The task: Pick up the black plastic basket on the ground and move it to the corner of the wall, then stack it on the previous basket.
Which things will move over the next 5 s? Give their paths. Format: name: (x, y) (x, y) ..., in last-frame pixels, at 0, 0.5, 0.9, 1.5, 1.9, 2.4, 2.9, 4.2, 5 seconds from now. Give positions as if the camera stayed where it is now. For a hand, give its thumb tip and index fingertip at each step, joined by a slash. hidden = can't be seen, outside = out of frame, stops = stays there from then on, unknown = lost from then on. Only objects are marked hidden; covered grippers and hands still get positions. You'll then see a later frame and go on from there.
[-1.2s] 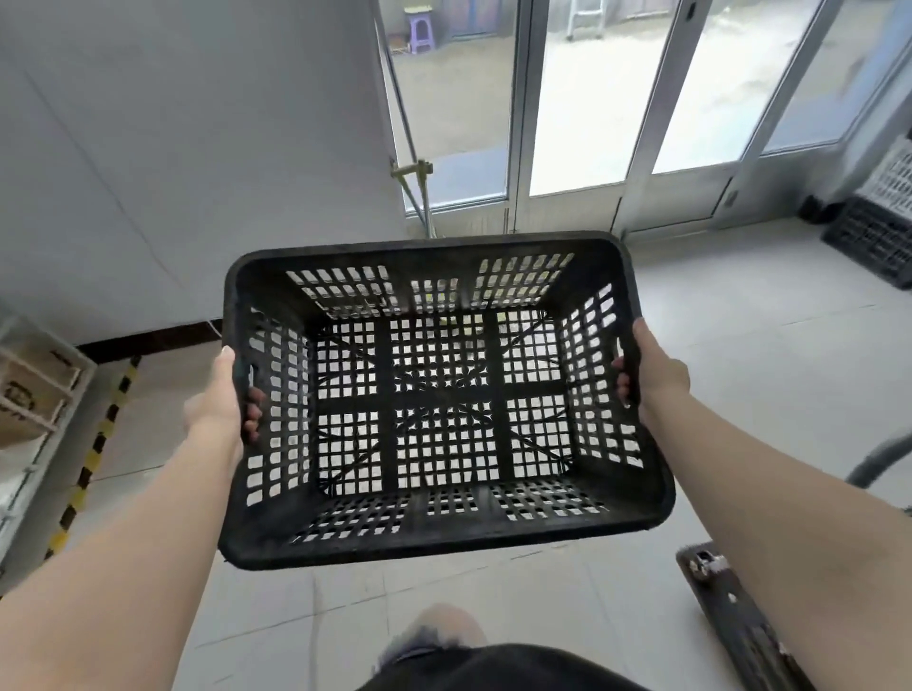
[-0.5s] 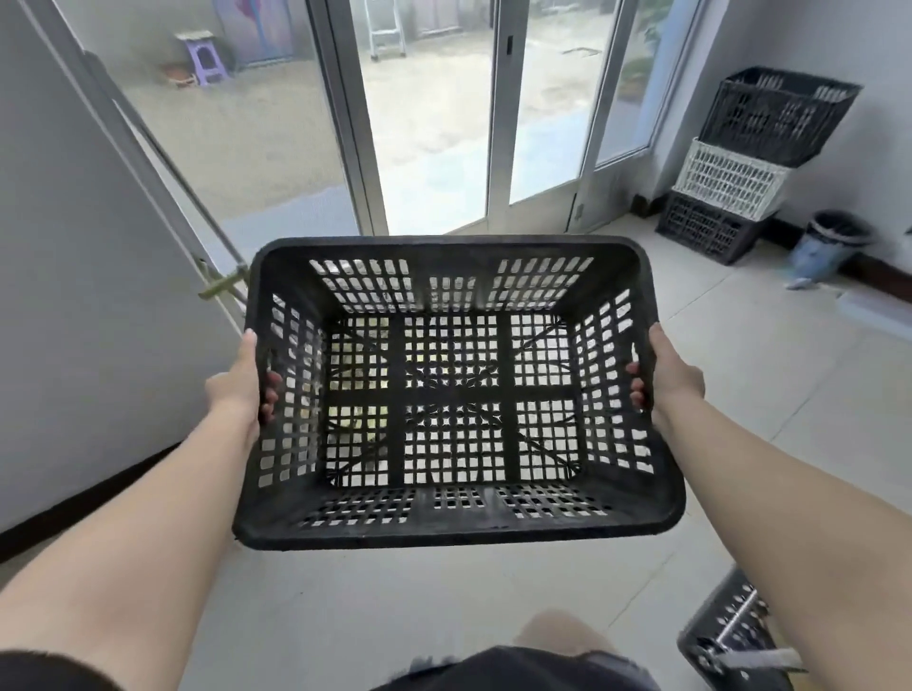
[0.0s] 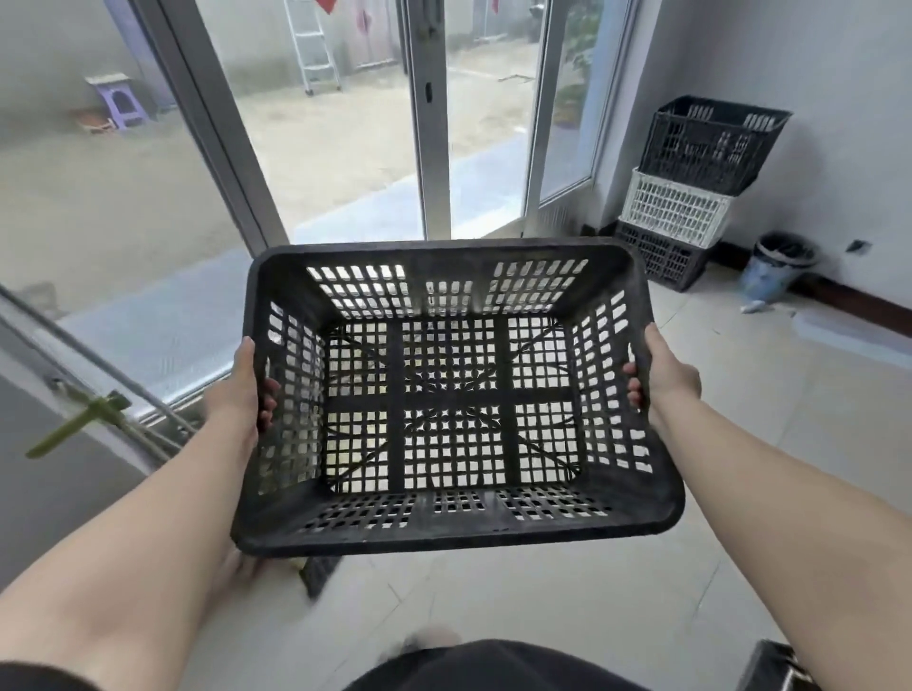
black plastic basket: (453, 396) (504, 262) (557, 192) (628, 133) (643, 105) (680, 81) (714, 53) (734, 66) (739, 64)
left hand: (247, 337)/(275, 383) (376, 206)/(386, 239) (462, 139)/(466, 167) (550, 92)/(551, 115) (583, 62)/(581, 83) (626, 41)/(621, 61) (664, 18)/(659, 35) (692, 35)/(690, 42) (697, 33)/(692, 44)
right hand: (646, 321)/(627, 363) (651, 221)/(635, 253) (688, 170)/(669, 198) (742, 109)/(724, 133) (745, 89)/(729, 111) (772, 67)/(757, 85) (806, 32)/(791, 50) (819, 39)/(812, 52) (828, 41)/(815, 52)

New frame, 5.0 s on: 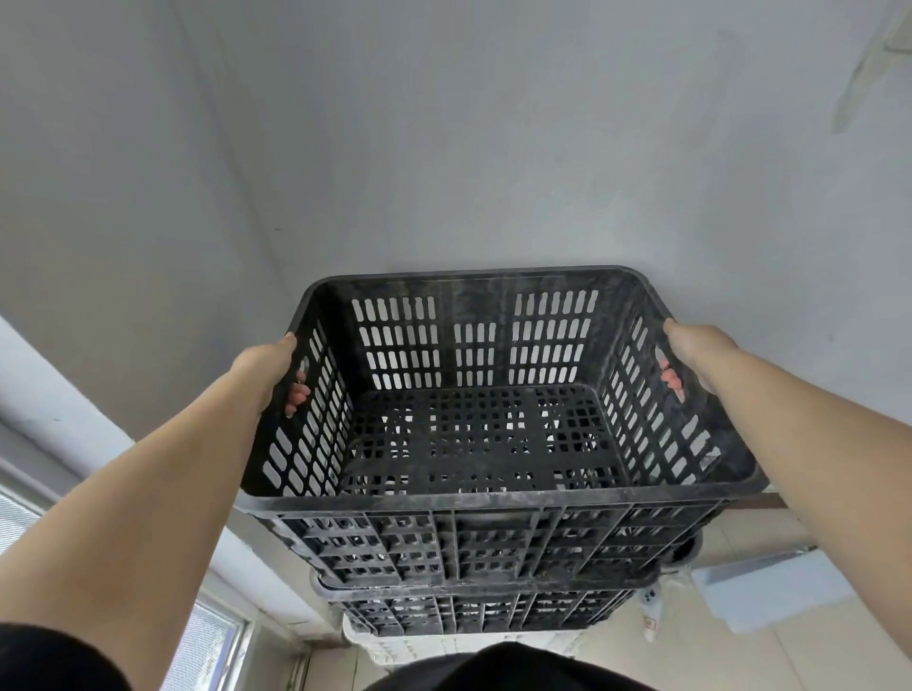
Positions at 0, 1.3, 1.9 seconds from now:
black plastic basket: (484, 427) (479, 452) (482, 483)
left hand: (297, 335)/(303, 381) (420, 501)/(396, 450) (383, 495)/(381, 477)
right hand: (665, 324)/(662, 365) (455, 466)/(469, 423) (476, 492)/(502, 475)

